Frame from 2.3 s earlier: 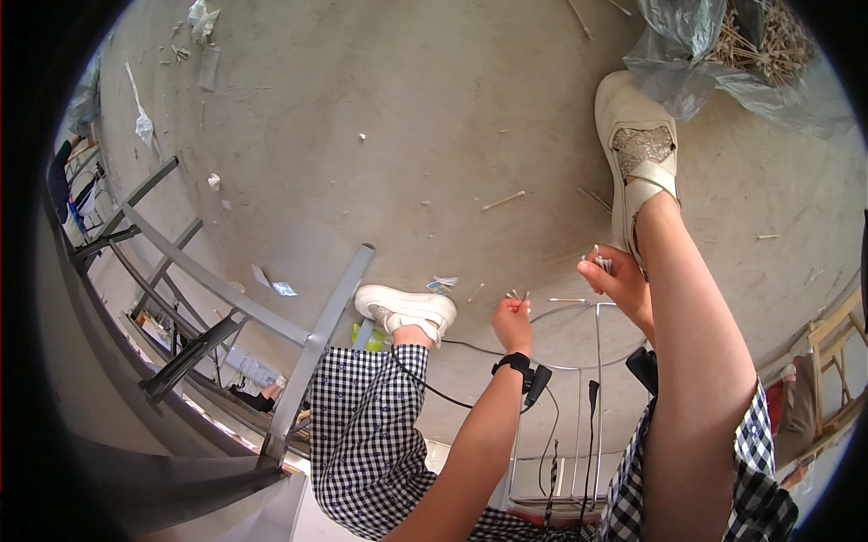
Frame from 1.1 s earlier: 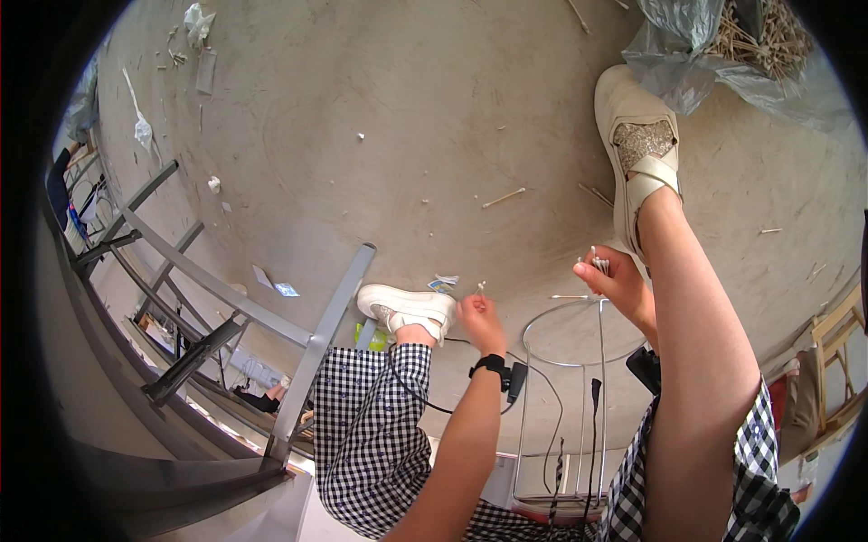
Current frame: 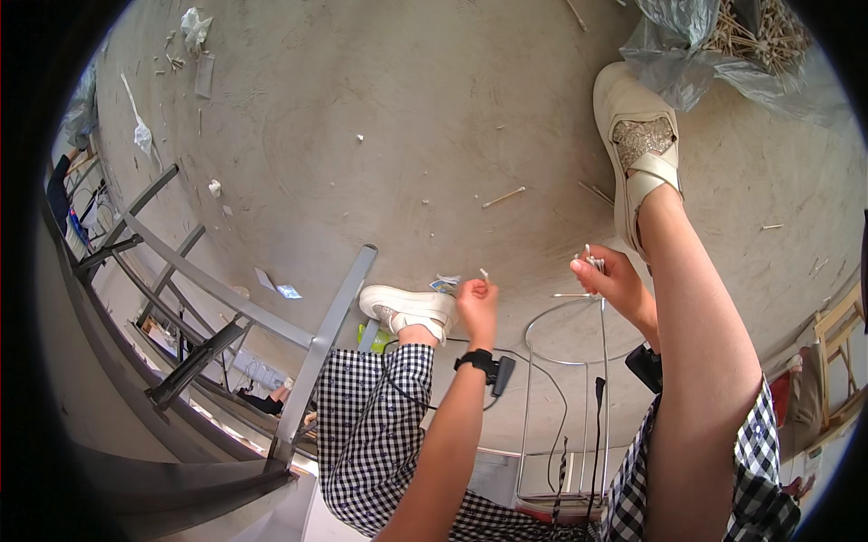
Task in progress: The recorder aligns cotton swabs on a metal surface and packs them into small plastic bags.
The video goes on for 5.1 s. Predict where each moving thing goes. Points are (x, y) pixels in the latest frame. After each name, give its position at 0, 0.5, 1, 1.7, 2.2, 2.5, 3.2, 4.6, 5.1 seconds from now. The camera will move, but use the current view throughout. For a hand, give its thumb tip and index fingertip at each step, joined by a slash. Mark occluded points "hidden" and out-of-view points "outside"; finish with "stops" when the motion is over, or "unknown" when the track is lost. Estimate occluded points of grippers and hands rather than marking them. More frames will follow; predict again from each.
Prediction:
bunch of cotton swabs: (594, 260) (597, 257) (595, 266) (610, 268) (613, 270) (605, 272) (605, 276) (612, 285) (612, 284)
single cotton swab: (571, 295) (571, 295) (571, 295) (578, 296) (540, 243) (525, 190) hidden hidden hidden
single cotton swab: (503, 198) (503, 198) (503, 198) (503, 198) (503, 198) (503, 198) (581, 204) hidden hidden
single cotton swab: (595, 191) (595, 191) (595, 191) (595, 191) (595, 191) (595, 191) (595, 191) (626, 209) (627, 211)
left hand: (494, 284)/(492, 286) (591, 292)/(583, 286) (566, 299)/(559, 299) (576, 295)/(572, 303) (538, 250)/(532, 252) (504, 204)/(501, 200) (557, 211)/(556, 207) (596, 219)/(594, 217) (591, 221)/(589, 219)
right hand: (572, 265)/(586, 278) (574, 263)/(580, 270) (578, 273)/(603, 280) (581, 278)/(601, 281) (586, 278)/(606, 284) (578, 280)/(600, 286) (580, 284)/(601, 290) (588, 291)/(609, 298) (593, 274)/(609, 281)

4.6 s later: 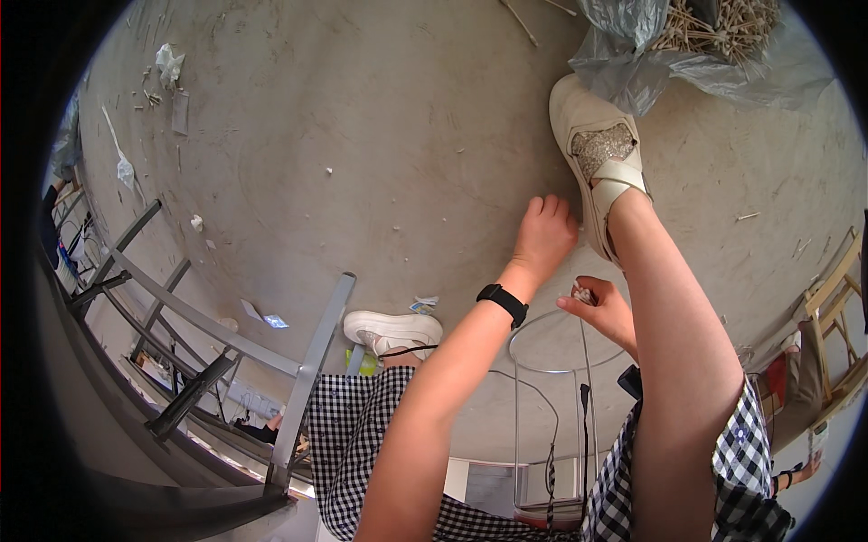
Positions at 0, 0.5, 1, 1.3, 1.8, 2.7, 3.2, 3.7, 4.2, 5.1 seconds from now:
bunch of cotton swabs: (582, 294) (582, 293) (567, 292) (573, 298) (590, 295) (595, 296) (611, 321) (625, 345) (616, 442) outside
single cotton swab: (576, 224) (575, 226) (544, 223) (547, 115) (537, 17) hidden hidden hidden hidden hidden
single cotton swab: (519, 23) (519, 23) (519, 23) (519, 23) (519, 23) (539, 31) hidden hidden hidden hidden
single cotton swab: (559, 7) (559, 7) (559, 7) (559, 7) (559, 7) (552, 27) hidden hidden hidden hidden
left hand: (561, 230)/(559, 228) (556, 233)/(554, 231) (514, 235)/(511, 233) (506, 173)/(499, 168) (474, 25)/outside (499, 37)/(500, 32) (736, 85)/(701, 58) (480, 366)/(472, 363) (516, 473)/(497, 450) outside
right hand: (558, 303)/(580, 307) (561, 285)/(579, 291) (539, 216)/(554, 222) (527, 95)/(544, 106) (562, 85)/(569, 92) (569, 96)/(566, 97) (584, 84)/(580, 90) (535, 84)/(541, 95) (760, 353)/(756, 357) outside

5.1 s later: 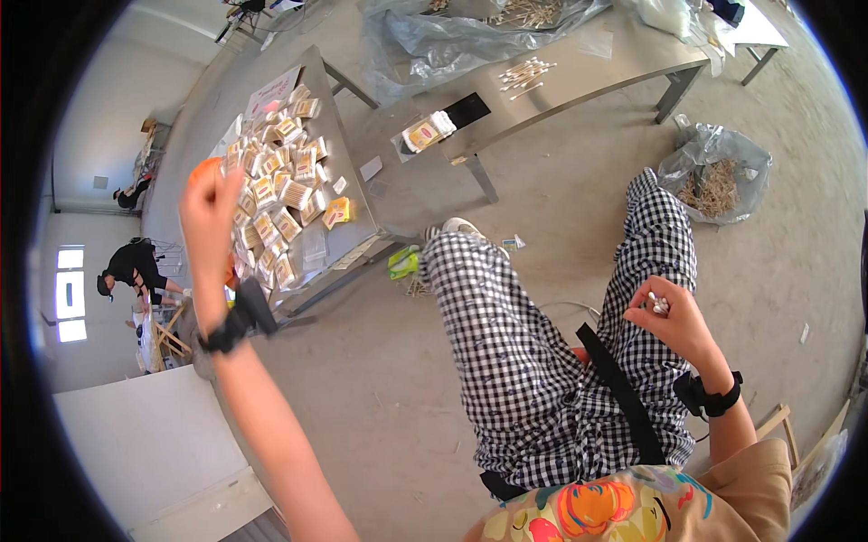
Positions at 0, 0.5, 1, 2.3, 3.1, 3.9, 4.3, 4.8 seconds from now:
bunch of cotton swabs: (658, 304) (604, 332) (636, 304) (700, 207) (543, 147) (539, 188) (536, 189) (569, 174)
left hand: (242, 176)/(220, 213) (294, 470)/(282, 480) (586, 328)/(573, 325) (584, 285)/(580, 286) (463, 149)/(509, 123) (471, 168)/(521, 143) (463, 159)/(506, 140) (513, 162)/(507, 143)
right hand: (627, 316)/(637, 309) (586, 351)/(592, 336) (626, 319)/(634, 302) (680, 202)/(691, 213) (563, 79)/(525, 103) (544, 130)/(526, 132) (529, 132)/(513, 139) (575, 126)/(562, 125)

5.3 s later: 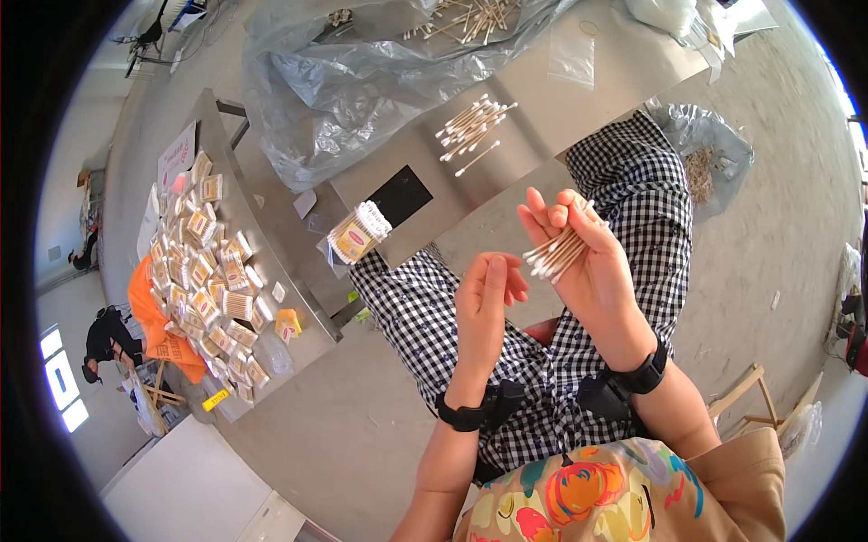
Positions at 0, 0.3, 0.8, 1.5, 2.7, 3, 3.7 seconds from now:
bunch of cotton swabs: (560, 249) (555, 263) (563, 254) (563, 185) (459, 104) stops
left hand: (505, 259)/(514, 260) (516, 261)/(524, 277) (518, 275)/(528, 274) (510, 286)/(502, 272) (482, 194)/(455, 153) (450, 139)/(425, 119) (486, 187)/(470, 155)
right hand: (582, 204)/(567, 204) (569, 214)/(555, 220) (580, 206)/(564, 211) (567, 144)/(556, 144) (531, 84)/(528, 66) (521, 125)/(513, 108) (490, 165)/(483, 149)

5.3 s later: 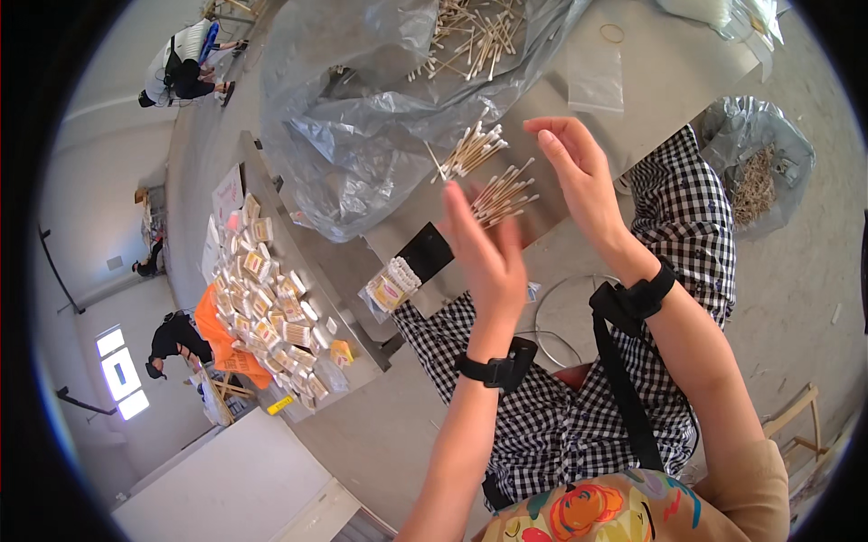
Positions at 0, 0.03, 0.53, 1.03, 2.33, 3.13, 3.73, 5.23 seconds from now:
batch of wooden cotton swabs: (502, 196) (502, 196) (502, 196) (490, 212) (500, 204) (493, 207) (500, 205) (502, 198)
left hand: (518, 220)/(455, 189) (497, 221)/(436, 194) (428, 242)/(413, 220) (446, 233)/(422, 211) (448, 233)/(408, 213) (463, 216)/(429, 186) (549, 230)/(487, 184) (555, 227)/(488, 178)
right hand: (544, 134)/(532, 127) (545, 132)/(533, 125) (533, 142)/(508, 134) (516, 151)/(489, 146) (551, 136)/(520, 133) (539, 138)/(501, 135) (534, 139)/(514, 141) (553, 194)/(539, 193)

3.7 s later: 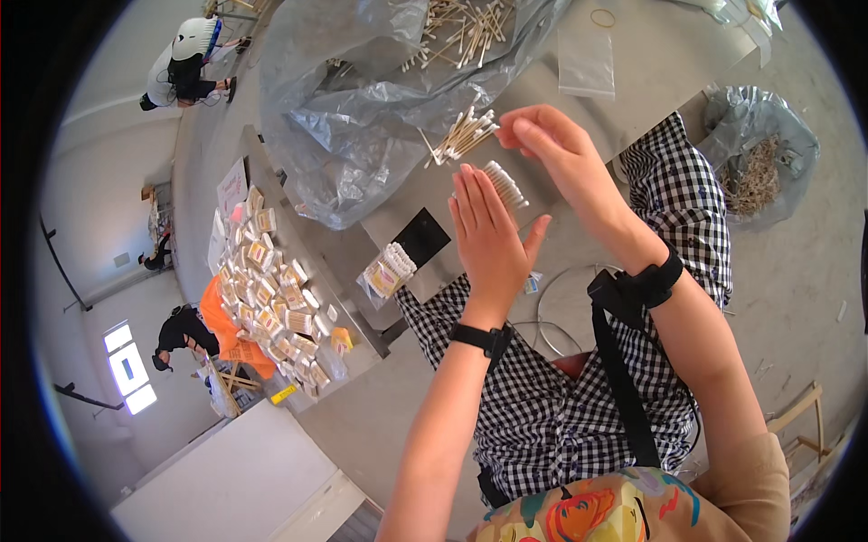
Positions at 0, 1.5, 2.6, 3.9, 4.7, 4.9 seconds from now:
right hand: (523, 124)/(505, 127) (547, 180)/(532, 178) (548, 169)/(531, 170) (534, 166)/(520, 165) (531, 159)/(510, 156) (523, 159)/(507, 157)

